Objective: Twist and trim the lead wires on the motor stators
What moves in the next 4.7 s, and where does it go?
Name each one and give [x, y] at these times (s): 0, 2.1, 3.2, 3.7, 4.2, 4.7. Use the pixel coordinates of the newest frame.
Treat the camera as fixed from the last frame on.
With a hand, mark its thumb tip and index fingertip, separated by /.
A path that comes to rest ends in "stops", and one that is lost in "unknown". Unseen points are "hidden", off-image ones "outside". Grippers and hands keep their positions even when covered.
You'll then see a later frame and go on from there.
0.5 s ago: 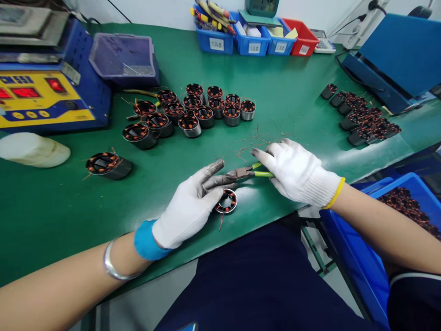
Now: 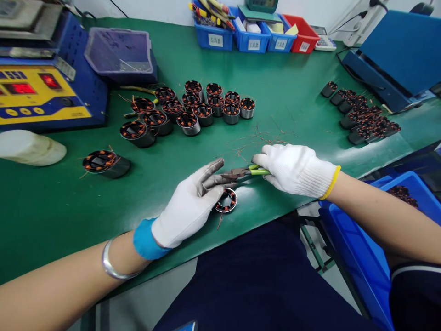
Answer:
green-handled wire cutters: [247, 171] [270, 171] [270, 171] [273, 171] [361, 119] [334, 133]
copper-wound motor stator: [225, 200] [285, 157] [356, 141] stops
left hand: [230, 184]/[221, 161] [206, 173]/[186, 134] [228, 175]/[213, 152] [228, 180]/[214, 150] [341, 243]/[344, 195] [310, 164]/[296, 133]
right hand: [266, 173]/[261, 163] [286, 170]/[287, 161] [288, 116]/[296, 105] [297, 200]/[285, 171] [391, 149]/[382, 121] unknown

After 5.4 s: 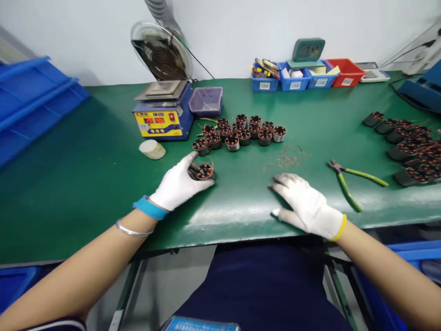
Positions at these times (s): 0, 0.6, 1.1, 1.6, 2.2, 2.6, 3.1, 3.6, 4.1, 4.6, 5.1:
copper-wound motor stator: [203, 173] [260, 197] [257, 195] [258, 196] [256, 197] [253, 200] [254, 204] [256, 204] [258, 203] [259, 205] [266, 220]
left hand: [213, 183]/[197, 152] [267, 215]/[261, 169] [263, 205]/[257, 166] [263, 205]/[257, 165] [259, 206]/[263, 168] [264, 205]/[269, 188] [261, 208]/[264, 205] [262, 207]/[263, 206] [260, 207]/[261, 205] [259, 200]/[265, 186] [256, 236]/[260, 235]
right hand: [274, 216]/[270, 189] [265, 210]/[272, 201] [269, 188]/[270, 188] [260, 190]/[261, 183] [263, 221]/[273, 181] [266, 207]/[264, 200] [274, 213]/[270, 213] [285, 202]/[281, 198] [258, 210]/[265, 213] [268, 211]/[270, 217] [283, 215]/[279, 222]

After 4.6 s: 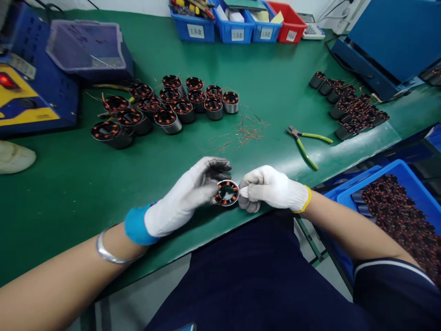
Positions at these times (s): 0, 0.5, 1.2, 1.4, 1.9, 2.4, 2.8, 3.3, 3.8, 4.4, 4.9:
green-handled wire cutters: [298, 137] [298, 137] [298, 137] [298, 137] [298, 137] [298, 137] [298, 139] [295, 145] [283, 147] [247, 183] [250, 176]
copper-wound motor stator: [226, 192] [239, 208] [239, 211] [242, 206] [240, 212] [227, 204] [213, 188] [209, 181] stops
left hand: [225, 188]/[228, 168] [230, 231]/[234, 231] [228, 209]/[217, 214] [242, 201]/[246, 217] [239, 218]/[247, 198] [236, 211]/[236, 190] [221, 196]/[224, 177] [221, 179]/[222, 181] [224, 175]/[224, 176] [224, 174]/[227, 174] [226, 180]/[219, 165]
right hand: [238, 196]/[242, 202] [255, 199]/[252, 205] [260, 208]/[258, 214] [258, 207]/[259, 212] [249, 209]/[252, 217] [251, 208]/[242, 192] [295, 162]/[300, 137] [303, 161]/[310, 147] [282, 172]/[272, 152] [260, 213]/[248, 193] [260, 194]/[253, 180]

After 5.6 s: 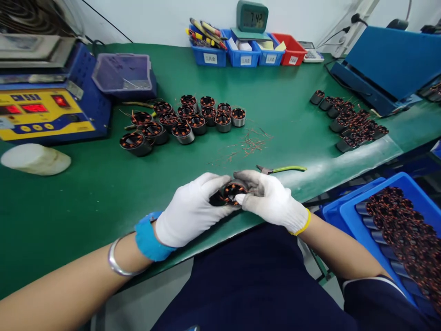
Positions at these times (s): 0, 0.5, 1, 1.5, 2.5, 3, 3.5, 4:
copper-wound motor stator: [232, 193] [239, 189] [244, 183] [241, 183] [233, 202] [236, 197] [232, 196] [228, 199]
left hand: [237, 202]/[233, 185] [236, 199]/[222, 200] [234, 188]/[225, 191] [206, 167]/[203, 176] [215, 163]/[207, 178] [197, 150]/[190, 167] [235, 196]/[228, 176] [212, 167]/[208, 171]
right hand: [234, 199]/[230, 178] [240, 191]/[242, 171] [242, 185]/[249, 168] [239, 183]/[250, 170] [225, 216]/[233, 190] [224, 208]/[238, 186] [225, 213]/[234, 185] [222, 211]/[234, 193]

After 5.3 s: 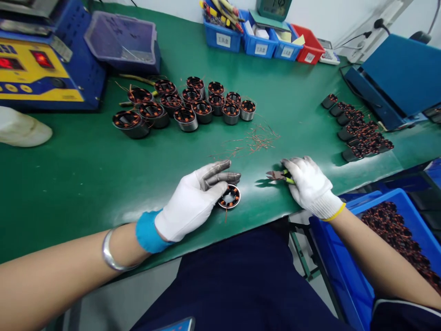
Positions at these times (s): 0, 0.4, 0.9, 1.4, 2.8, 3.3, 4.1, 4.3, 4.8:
green-handled wire cutters: [283, 176] [255, 170] [251, 171] [243, 167] [276, 176] stops
copper-wound motor stator: [229, 196] [229, 198] [228, 197] [226, 197] [227, 198] [348, 147] [348, 157] stops
copper-wound motor stator: [130, 123] [130, 123] [130, 123] [130, 123] [130, 123] [132, 125] [219, 188] stops
left hand: [235, 182]/[229, 164] [234, 183]/[229, 162] [231, 183]/[229, 162] [232, 182]/[229, 158] [198, 145]/[168, 105] [159, 142]/[128, 97] [230, 201]/[227, 173] [226, 213]/[225, 158] [221, 195]/[232, 158]
right hand: [290, 181]/[283, 163] [273, 173]/[256, 152] [267, 173]/[254, 158] [259, 166]/[243, 148] [230, 214]/[229, 199] [336, 148]/[347, 142] [218, 205]/[236, 192] [224, 207]/[239, 190] [217, 198]/[226, 180]

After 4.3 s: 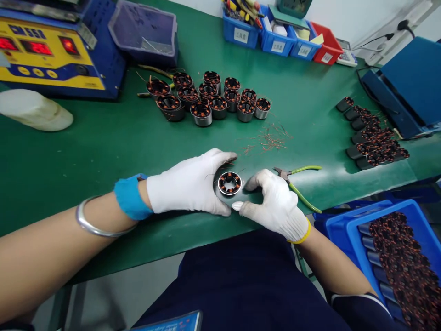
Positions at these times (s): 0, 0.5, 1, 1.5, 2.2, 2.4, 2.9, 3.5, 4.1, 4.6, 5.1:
copper-wound motor stator: [229, 184] [230, 183] [230, 183] [232, 183] [229, 181] [230, 181] [227, 178] [227, 182] [229, 188] [230, 187] [233, 192]
left hand: [235, 211]/[236, 156] [231, 192]/[244, 156] [238, 190]/[241, 150] [237, 190]/[239, 143] [237, 189]/[230, 134] [235, 191]/[233, 133] [234, 192]/[236, 141] [234, 189]/[238, 178] [231, 190]/[237, 184] [232, 189]/[237, 189] [233, 190]/[240, 190]
right hand: [234, 204]/[249, 189] [228, 196]/[238, 178] [250, 189]/[254, 187] [245, 172]/[246, 173] [234, 177]/[236, 169] [249, 172]/[246, 175] [259, 195]/[256, 183] [253, 193]/[251, 188] [243, 186]/[244, 196] [263, 197]/[264, 208] [244, 186]/[245, 180]

